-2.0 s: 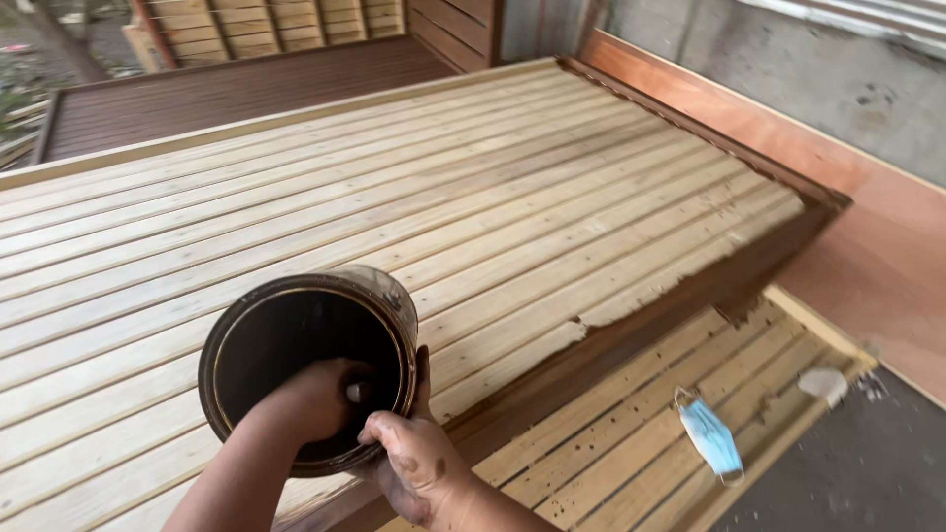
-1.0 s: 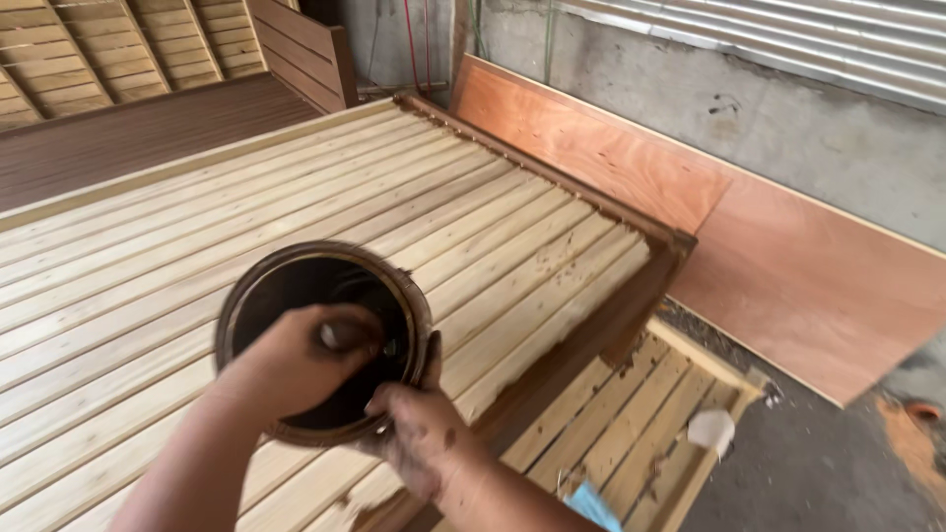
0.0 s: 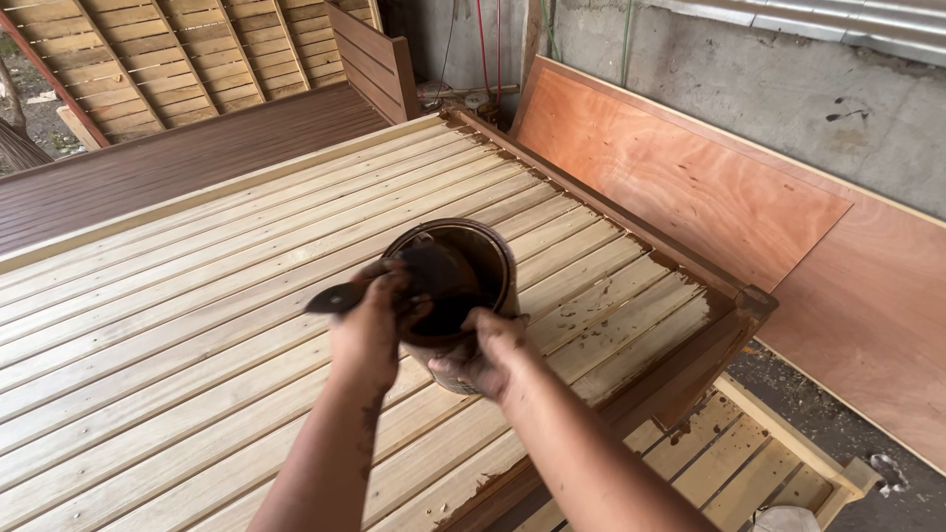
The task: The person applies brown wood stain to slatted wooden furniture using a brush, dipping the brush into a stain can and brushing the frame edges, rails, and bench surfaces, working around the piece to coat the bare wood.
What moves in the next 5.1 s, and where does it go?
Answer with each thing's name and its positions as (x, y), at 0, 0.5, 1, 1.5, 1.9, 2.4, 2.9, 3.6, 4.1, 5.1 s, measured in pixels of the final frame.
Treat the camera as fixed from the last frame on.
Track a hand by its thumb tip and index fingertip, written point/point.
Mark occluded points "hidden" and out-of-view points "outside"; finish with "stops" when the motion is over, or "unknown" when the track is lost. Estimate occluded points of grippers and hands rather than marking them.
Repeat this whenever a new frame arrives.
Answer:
brown wood stain can: (455, 299) (442, 288) (464, 279) (458, 253) stops
black-handled paintbrush: (396, 285) (413, 283) (357, 285) (384, 421) (447, 440) (590, 346) (671, 286) (431, 446) (439, 451) (503, 422)
left hand: (393, 277)/(396, 268) (411, 264)/(422, 257) (324, 298)/(328, 288) (352, 429)/(360, 420) (444, 436)/(445, 427) (594, 342)/(591, 335) (680, 278)/(668, 277) (442, 454)/(434, 445) (447, 456)/(442, 445) (521, 418)/(511, 409)
right hand: (466, 315)/(452, 319) (453, 322)/(467, 311) (476, 253)/(476, 258) (597, 360)/(621, 351) (680, 471)/(711, 460) (781, 407)/(778, 387) (818, 389)/(817, 384) (655, 424)/(667, 402) (661, 431)/(670, 410) (720, 387)/(718, 372)

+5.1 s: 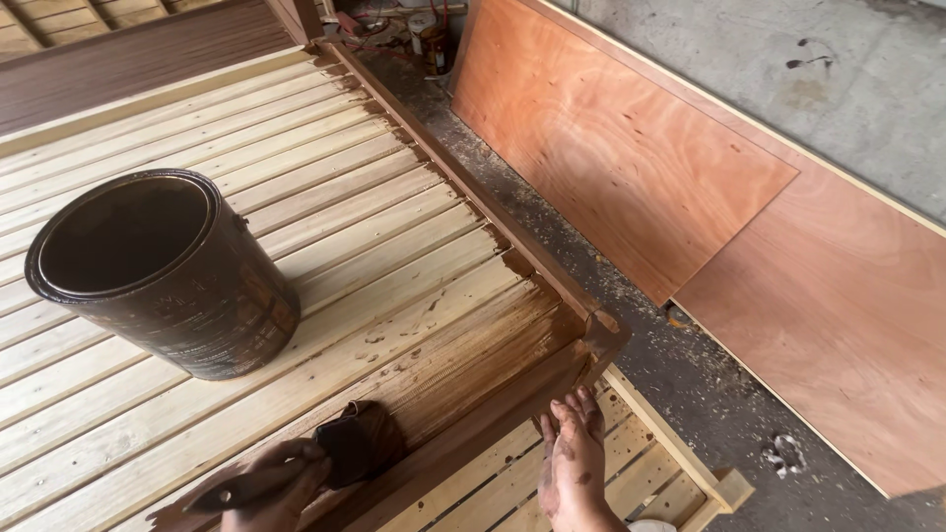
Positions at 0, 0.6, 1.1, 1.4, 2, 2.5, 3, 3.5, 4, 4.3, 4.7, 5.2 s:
black-handled paintbrush: (303, 461) (430, 371) (496, 317) (424, 362) (462, 343) (487, 324) (212, 488) (389, 383) (333, 430) (320, 431) (201, 494) outside
left hand: (324, 457)/(321, 441) (446, 386)/(430, 377) (513, 317)/(500, 304) (442, 361)/(434, 349) (479, 345)/(471, 330) (505, 335)/(499, 319) (228, 502)/(226, 483) (403, 393)/(404, 373) (353, 445)/(357, 421) (330, 452)/(337, 427) (185, 510)/(205, 482) outside
right hand: (574, 414)/(584, 389) (584, 401)/(596, 381) (591, 403)/(602, 382) (602, 408)/(608, 384) (623, 412)/(627, 388) (605, 416)/(616, 393) (478, 453)/(504, 419) (493, 454)/(519, 420) (505, 451)/(525, 419) (495, 452)/(515, 421) (483, 459)/(508, 426) (495, 466)/(516, 441)

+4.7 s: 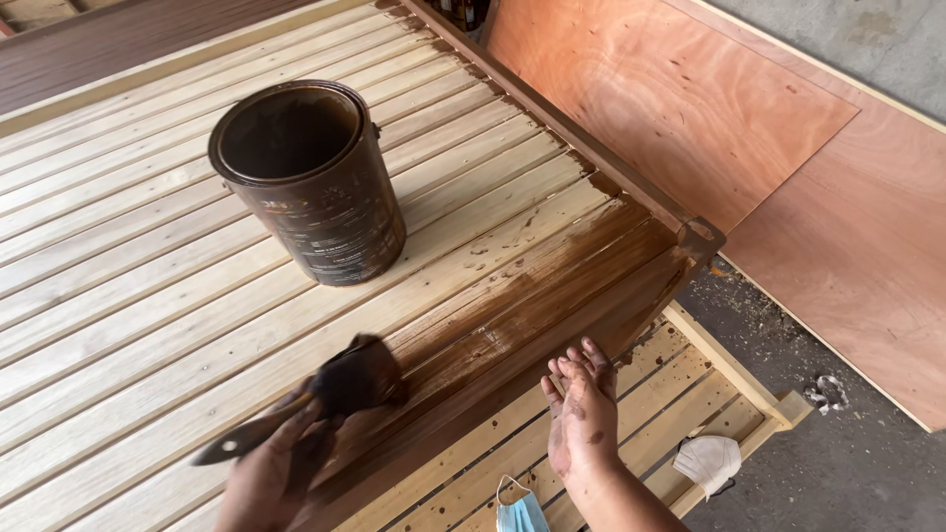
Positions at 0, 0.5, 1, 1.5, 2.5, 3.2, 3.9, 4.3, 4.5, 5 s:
black-handled paintbrush: (313, 399) (333, 428) (544, 293) (482, 319) (433, 363) (599, 252) (461, 331) (213, 481) (279, 451) (513, 295)
left hand: (304, 409)/(312, 390) (337, 452)/(346, 435) (548, 316)/(557, 301) (496, 325)/(494, 313) (449, 377)/(453, 349) (615, 254)/(614, 243) (469, 340)/(471, 325) (227, 477)/(246, 461) (285, 452)/(298, 430) (527, 289)/(523, 278)
right hand: (570, 367)/(588, 342) (582, 373)/(596, 354) (630, 362)/(641, 342) (624, 360)/(634, 340) (596, 359)/(601, 341) (665, 354)/(667, 337) (583, 365)/(596, 340) (491, 402)/(505, 375) (516, 413)/(530, 385) (586, 418)/(599, 387)

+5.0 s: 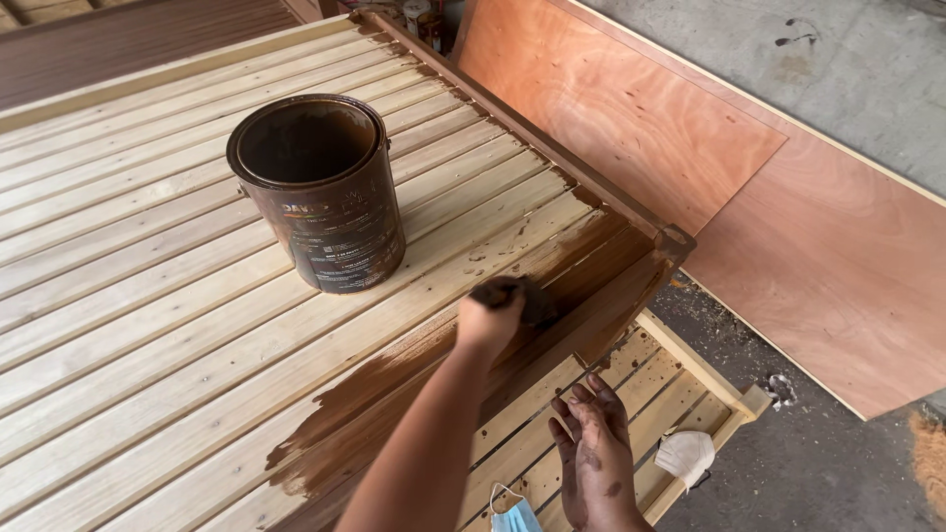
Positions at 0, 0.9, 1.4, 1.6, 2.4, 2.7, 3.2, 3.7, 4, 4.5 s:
black-handled paintbrush: (510, 299) (220, 502) (490, 303) (500, 293) (459, 311) (583, 231) (554, 255) (378, 367) (492, 293) (602, 231)
left hand: (523, 292)/(518, 282) (227, 498)/(241, 475) (508, 298)/(502, 290) (510, 294)/(505, 293) (477, 306)/(477, 299) (594, 225)/(591, 215) (564, 259)/(558, 248) (397, 362)/(399, 352) (508, 291)/(504, 279) (609, 229)/(608, 224)
right hand: (586, 408)/(594, 381) (488, 407)/(499, 374) (596, 384)/(600, 361) (617, 358)/(619, 337) (630, 340)/(633, 320) (643, 342)/(642, 328) (644, 368)/(643, 351) (554, 428)/(559, 404) (595, 418)/(605, 397) (654, 376)/(656, 365)

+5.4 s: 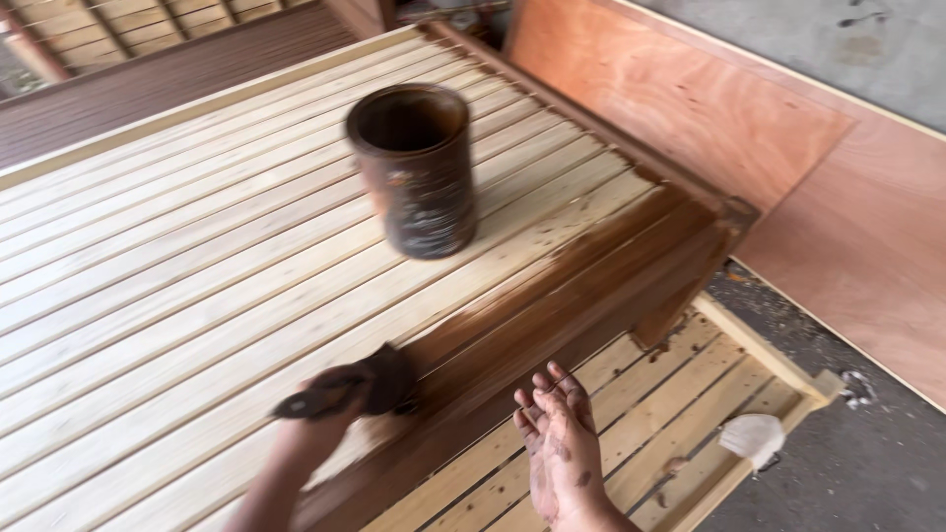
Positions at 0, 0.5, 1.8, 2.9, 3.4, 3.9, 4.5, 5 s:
black-handled paintbrush: (355, 389) (405, 385) outside (223, 499) (317, 441) (246, 477) (192, 516) (408, 365)
left hand: (366, 390)/(365, 379) (416, 389)/(419, 378) outside (238, 497)/(241, 484) (323, 459)/(322, 430) (270, 474)/(276, 450) (223, 519)/(235, 486) (429, 373)/(427, 350)
right hand: (546, 395)/(553, 367) (586, 421)/(585, 391) (446, 452)/(461, 422) (476, 405)/(491, 376) (459, 401)/(477, 370) (468, 399)/(485, 369) (453, 404)/(467, 373) (508, 404)/(524, 375)

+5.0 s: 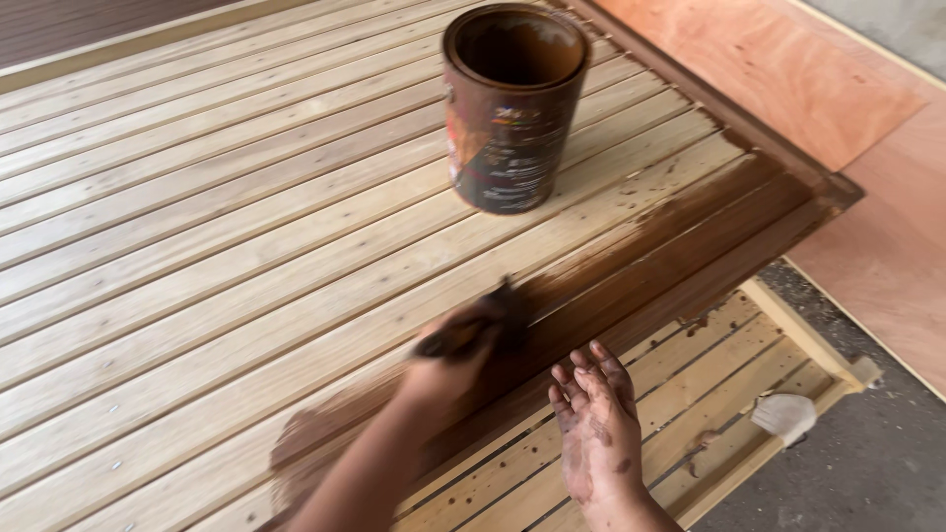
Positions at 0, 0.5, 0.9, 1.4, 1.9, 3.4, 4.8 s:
brown wood stain can: (511, 109) (511, 109) (511, 109) (511, 109) (511, 109) (454, 211) (390, 151)
black-handled paintbrush: (476, 325) (448, 334) outside (423, 369) (362, 400) (463, 223) outside
left hand: (497, 336)/(497, 311) (465, 347)/(462, 325) (121, 525)/(133, 493) (443, 374)/(439, 350) (381, 405)/(382, 386) (460, 248)/(478, 225) outside
right hand: (585, 374)/(597, 345) (578, 377)/(587, 346) (484, 397)/(495, 361) (534, 341)/(554, 304) (492, 163)/(544, 84) (461, 312)/(490, 267) (407, 218)/(487, 148)

